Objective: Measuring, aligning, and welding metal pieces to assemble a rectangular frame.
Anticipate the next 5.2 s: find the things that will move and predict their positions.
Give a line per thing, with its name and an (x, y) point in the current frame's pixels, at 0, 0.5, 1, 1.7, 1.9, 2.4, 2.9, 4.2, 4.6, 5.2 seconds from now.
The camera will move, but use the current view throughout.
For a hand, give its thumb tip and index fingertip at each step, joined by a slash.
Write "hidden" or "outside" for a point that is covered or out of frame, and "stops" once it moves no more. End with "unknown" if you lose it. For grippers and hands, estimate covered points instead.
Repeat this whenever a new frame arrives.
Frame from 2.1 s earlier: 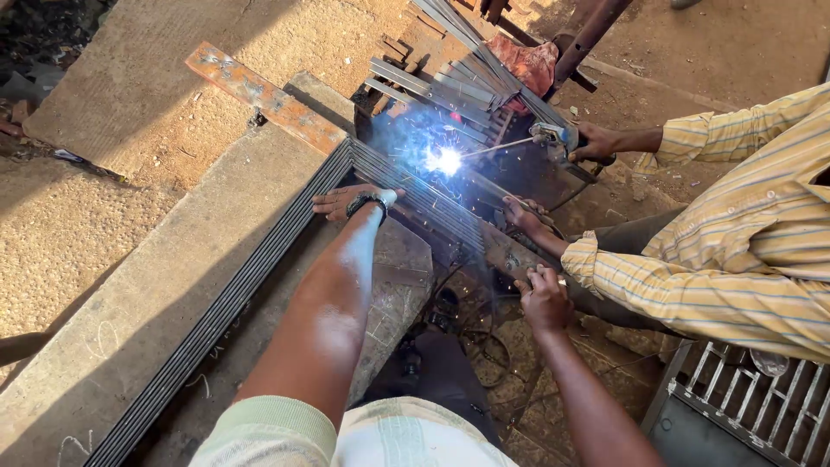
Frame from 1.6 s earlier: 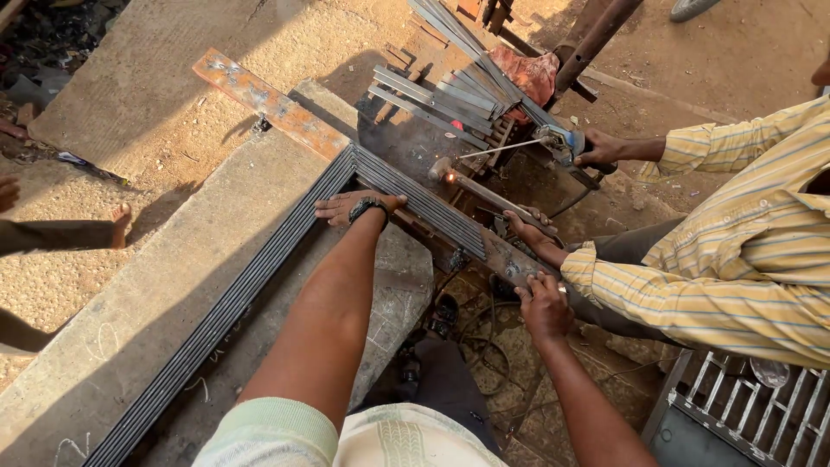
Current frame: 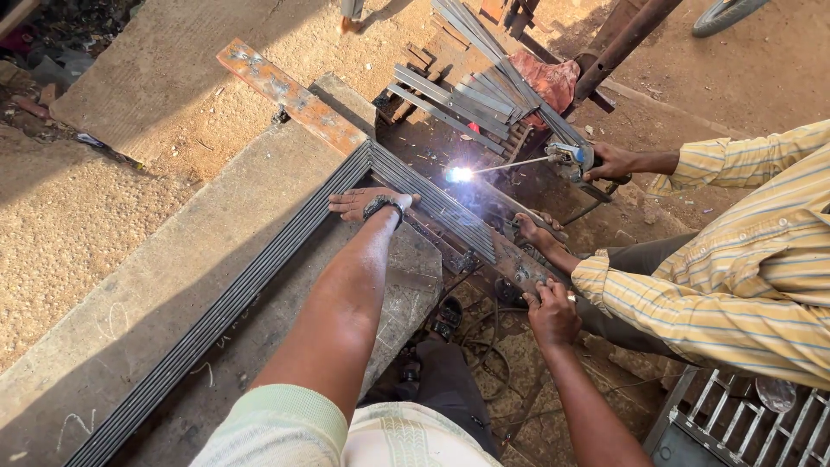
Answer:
blue and black welding electrode holder: (575, 156) (575, 156) (575, 156) (575, 156) (575, 156) (575, 156) (575, 156) (575, 156) (620, 152) (556, 129)
right hand: (528, 298)/(539, 286) (528, 298)/(539, 286) (530, 298)/(538, 287) (529, 298)/(538, 286) (529, 298)/(538, 286) (527, 297)/(540, 284) (526, 298)/(540, 285) (532, 266)/(552, 250) (556, 193)/(622, 185) (550, 215)/(565, 171)

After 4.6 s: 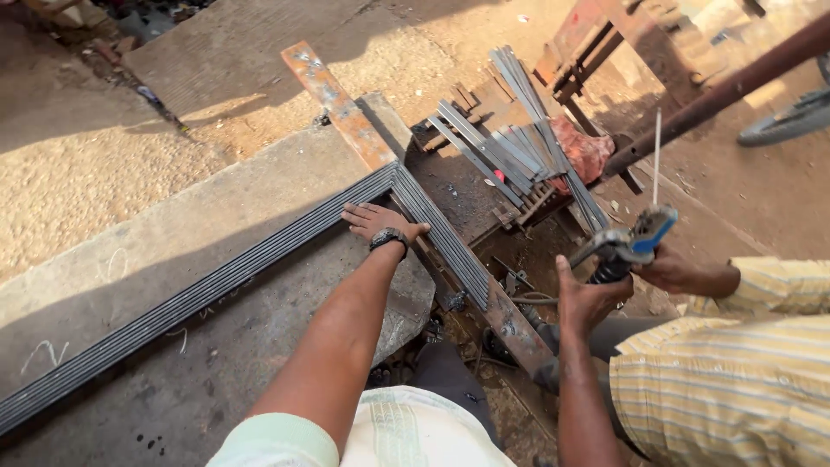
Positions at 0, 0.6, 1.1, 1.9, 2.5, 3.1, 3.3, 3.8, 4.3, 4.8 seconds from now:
blue and black welding electrode holder: (629, 246) (573, 223) (485, 218) (460, 223) (461, 223) (461, 223) (461, 224) (494, 221) (601, 108) (421, 94)
right hand: (561, 261)/(626, 271) (550, 282)/(575, 243) (481, 279)/(500, 231) (464, 281)/(484, 225) (463, 281)/(484, 218) (462, 281)/(483, 219) (461, 281)/(483, 219) (478, 272)/(499, 230) (595, 144)/(598, 106) (429, 122)/(433, 90)

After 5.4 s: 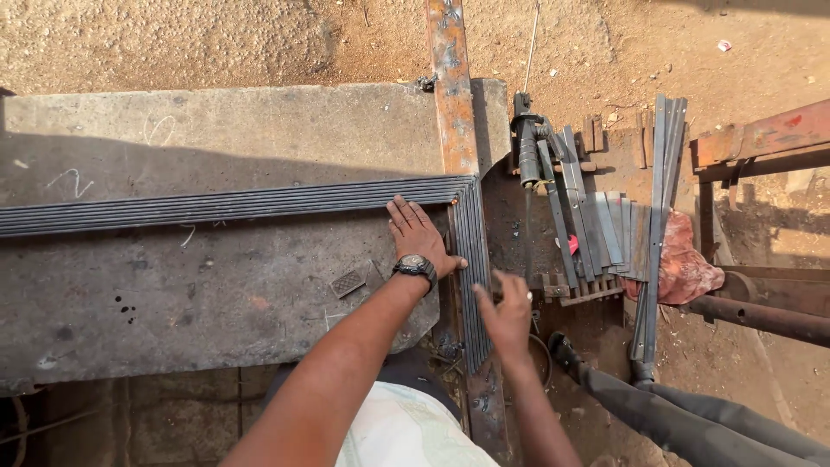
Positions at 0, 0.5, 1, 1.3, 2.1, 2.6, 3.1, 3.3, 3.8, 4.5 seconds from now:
wide L-shaped bundle of steel rods: (233, 205) (244, 207) (230, 216) (237, 205) (236, 201) (253, 197) (256, 190) (259, 188) (258, 184) (255, 45)
left hand: (467, 264)/(407, 201) (348, 202)/(317, 170) (271, 202)/(259, 206) (272, 227)/(260, 203) (270, 223)/(267, 202) (280, 214)/(275, 196) (295, 208)/(277, 202) (288, 219)/(278, 200) (280, 214)/(278, 197) (291, 89)/(286, 83)
right hand: (476, 284)/(497, 268) (510, 312)/(542, 297) unknown

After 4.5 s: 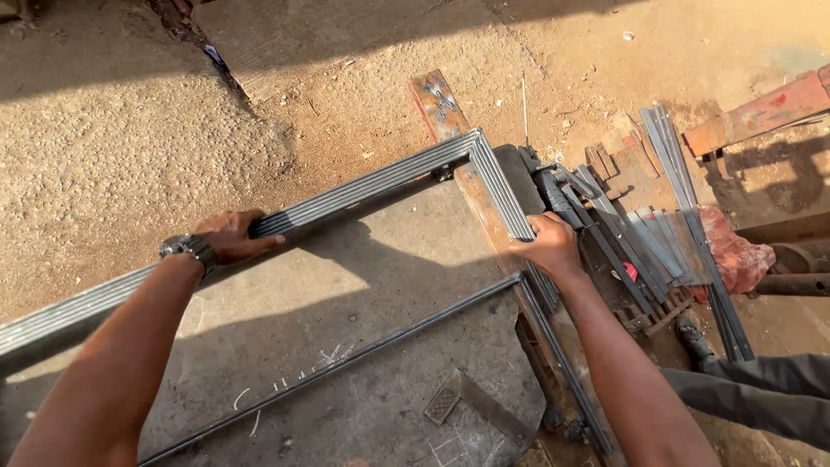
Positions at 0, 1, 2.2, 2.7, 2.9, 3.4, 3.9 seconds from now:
wide L-shaped bundle of steel rods: (253, 231) (205, 215) (208, 214) (230, 236) stops
thin L-shaped steel rod piece: (311, 379) (311, 379) (311, 379) (296, 361) (292, 361) (309, 381) (318, 372)
left hand: (284, 242)/(268, 232) (278, 204)/(254, 182) (260, 214)/(238, 186) (328, 369)/(303, 334) (323, 365)/(301, 334) (330, 369)/(311, 367) (319, 370)/(300, 368)
right hand: (511, 241)/(527, 224) (519, 189)/(529, 184) (494, 216)/(513, 196) (494, 227)/(507, 202) unknown

